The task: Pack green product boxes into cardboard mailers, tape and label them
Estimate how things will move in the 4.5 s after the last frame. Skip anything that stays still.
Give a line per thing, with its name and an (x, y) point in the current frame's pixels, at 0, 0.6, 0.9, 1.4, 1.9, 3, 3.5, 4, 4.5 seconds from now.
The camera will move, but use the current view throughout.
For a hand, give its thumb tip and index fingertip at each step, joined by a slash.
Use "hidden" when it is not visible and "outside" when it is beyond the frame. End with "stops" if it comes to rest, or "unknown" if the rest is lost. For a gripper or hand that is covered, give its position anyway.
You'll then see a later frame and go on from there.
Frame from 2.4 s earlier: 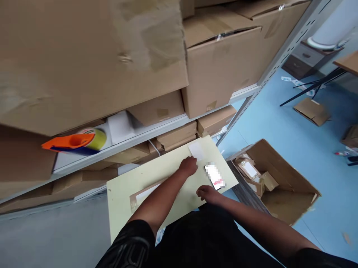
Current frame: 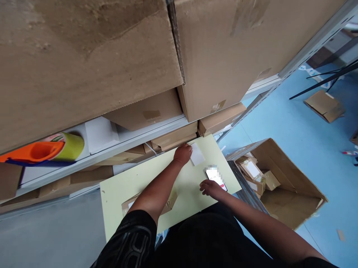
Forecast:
white shipping label: (196, 154) (195, 155) (196, 160) (189, 184) (167, 193) (116, 266) outside outside (127, 253)
left hand: (191, 151)/(191, 152) (192, 166)/(194, 167) (191, 172)/(192, 174) (185, 183)/(188, 184) (146, 204)/(148, 191) outside outside outside outside
right hand: (200, 184)/(200, 187) (204, 155)/(200, 156) (205, 159)/(200, 157) (204, 158)/(201, 156) (171, 215)/(172, 204) outside outside outside outside

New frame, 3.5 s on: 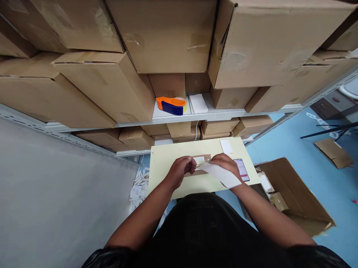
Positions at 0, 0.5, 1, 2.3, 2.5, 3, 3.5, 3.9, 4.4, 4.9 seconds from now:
white shipping label: (219, 173) (222, 173) (212, 158) (208, 167) (213, 163) (214, 164) (213, 163) (208, 161) (191, 161) (185, 165)
left hand: (192, 159)/(195, 165) (197, 163)/(200, 171) (201, 162)/(200, 168) (199, 173)/(199, 175) (199, 173)/(199, 176) (202, 174)/(200, 178) (204, 173)/(202, 178) (201, 171)/(199, 175) (195, 170)/(195, 173) (190, 174)/(190, 177)
right hand: (212, 167)/(208, 163) (213, 164)/(210, 160) (206, 166)/(203, 171) (202, 170)/(201, 177) (205, 168)/(204, 176) (204, 169)/(204, 177) (204, 168)/(203, 177) (202, 166)/(201, 175) (197, 170)/(197, 172) (193, 171)/(191, 177)

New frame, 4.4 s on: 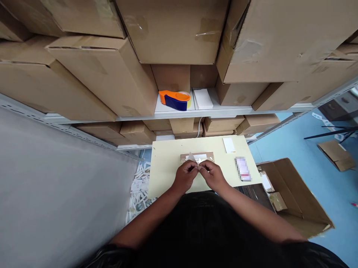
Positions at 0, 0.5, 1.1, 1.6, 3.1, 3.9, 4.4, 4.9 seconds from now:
white shipping label: (194, 159) (187, 162) (184, 162) (197, 154) (194, 163) (197, 165) (197, 161) (196, 162)
white label backing paper: hidden hidden (166, 175) (110, 196) hidden hidden hidden hidden
left hand: (198, 168)/(197, 171) (192, 172)/(192, 175) (156, 184)/(155, 188) (114, 200)/(114, 205) (187, 170)/(191, 171) (191, 169)/(194, 171) (190, 163)/(187, 170) (190, 163)/(186, 168)
right hand: (199, 168)/(199, 171) (195, 170)/(193, 175) (193, 160)/(192, 165) (200, 156)/(198, 159) (206, 168)/(206, 169) (208, 164)/(208, 170) (208, 162)/(210, 168) (207, 163)/(208, 166)

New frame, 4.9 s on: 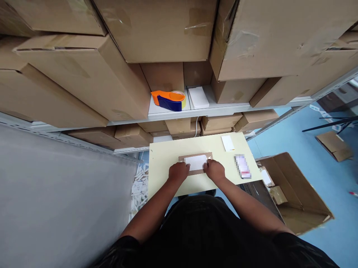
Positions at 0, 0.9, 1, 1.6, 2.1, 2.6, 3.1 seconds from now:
brown cardboard mailer: (196, 164) (196, 164) (196, 164) (196, 164) (196, 164) (196, 163) (206, 157)
white shipping label: (196, 162) (195, 162) (196, 161) (196, 161) (196, 161) (196, 161) (206, 156)
left hand: (189, 164)/(185, 169) (185, 167)/(189, 160) (183, 169)/(185, 161) (176, 181)/(178, 174) (191, 190)/(189, 183) (183, 169)/(177, 168) (191, 166)/(189, 160)
right hand: (206, 164)/(208, 166) (205, 166)/(203, 158) (207, 168)/(206, 159) (215, 180)/(213, 172) (226, 178)/(221, 174) (216, 165)/(214, 162) (225, 167)/(223, 161)

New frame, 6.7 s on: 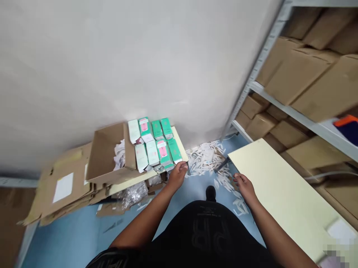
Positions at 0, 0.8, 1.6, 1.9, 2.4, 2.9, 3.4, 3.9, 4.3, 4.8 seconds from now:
green product box: (134, 131) (134, 131) (125, 128) (144, 125) (215, 128) (254, 145) (317, 165) (311, 156) (313, 140) (326, 142)
left hand: (187, 166)/(186, 163) (141, 141)/(134, 134) (130, 136)/(121, 132) (142, 138)/(135, 131) (204, 139)/(209, 132) (240, 159)/(243, 139) (284, 172)/(283, 156) (285, 165)/(279, 153) (281, 152)/(282, 152) (283, 156)/(286, 154)
right hand: (235, 175)/(233, 175) (177, 147)/(177, 150) (181, 146)/(182, 150) (195, 142)/(195, 146) (225, 128)/(222, 130) (261, 163)/(250, 163) (288, 184)/(279, 185) (287, 162)/(282, 162) (285, 159)/(282, 161) (289, 162)/(283, 165)

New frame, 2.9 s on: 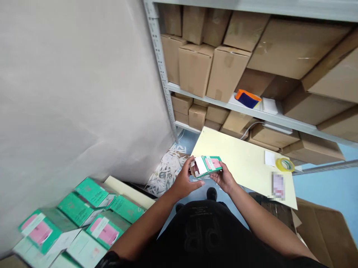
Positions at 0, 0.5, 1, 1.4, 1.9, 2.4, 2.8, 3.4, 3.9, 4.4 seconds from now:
green product box: (206, 166) (251, 147) (242, 134) (237, 123) (244, 122) (247, 118) (246, 117) (250, 118) (265, 93) (265, 93)
pink bottle: hidden hidden hidden hidden (229, 140) (229, 139) (229, 138) (232, 129) (224, 123) (248, 129)
left hand: (203, 182)/(194, 157) (236, 156)/(228, 144) (232, 145)/(224, 137) (225, 137)/(225, 136) (227, 139)/(227, 135) (223, 137)/(226, 133) (229, 142)/(229, 137) (232, 133)/(231, 126) (211, 119)/(214, 119) (236, 130)/(238, 133)
right hand: (219, 161)/(212, 166) (242, 159)/(238, 163) (232, 143)/(229, 142) (229, 141)/(229, 142) (233, 141)/(231, 145) (235, 142)/(232, 145) (230, 145)/(230, 137) (227, 145)/(228, 138) (234, 143)/(238, 130) (247, 128)/(246, 124)

